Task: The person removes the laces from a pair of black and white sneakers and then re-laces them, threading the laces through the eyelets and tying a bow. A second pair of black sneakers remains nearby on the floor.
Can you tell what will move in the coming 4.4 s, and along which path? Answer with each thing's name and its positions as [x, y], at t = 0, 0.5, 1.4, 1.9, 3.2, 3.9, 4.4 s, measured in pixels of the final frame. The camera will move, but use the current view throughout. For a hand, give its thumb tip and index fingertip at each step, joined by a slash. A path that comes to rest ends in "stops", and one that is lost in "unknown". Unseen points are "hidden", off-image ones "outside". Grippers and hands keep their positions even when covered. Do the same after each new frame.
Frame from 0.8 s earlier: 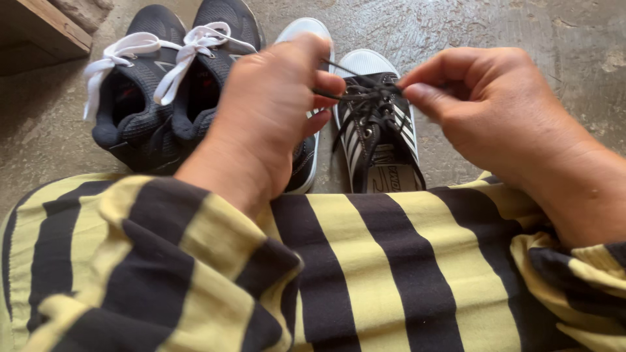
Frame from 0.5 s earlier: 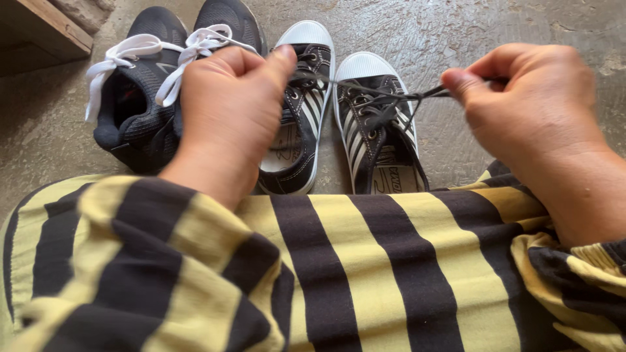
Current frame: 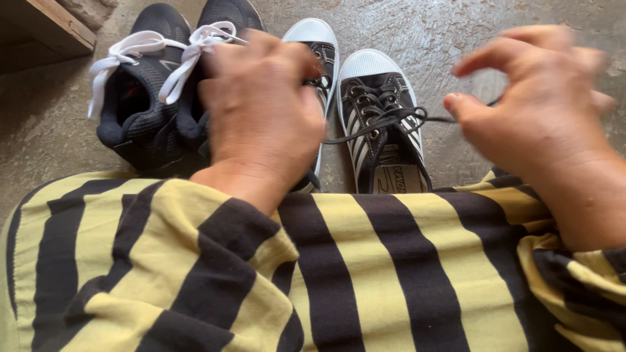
black shoelace: [393, 115] [392, 110] [396, 101] [388, 94] [386, 103] [389, 125] [384, 120]
left hand: [312, 96]/[313, 82] [356, 115]/[351, 119] [387, 101]/[399, 85] [385, 105]/[376, 76] [362, 99]/[354, 101] [361, 114]/[371, 137] [371, 119]/[365, 137]
right hand: [444, 92]/[462, 77] [438, 105]/[434, 115] [428, 83]/[410, 84] [403, 101]/[391, 95] [412, 99]/[414, 86] [426, 93]/[437, 82] [398, 120]/[395, 110]

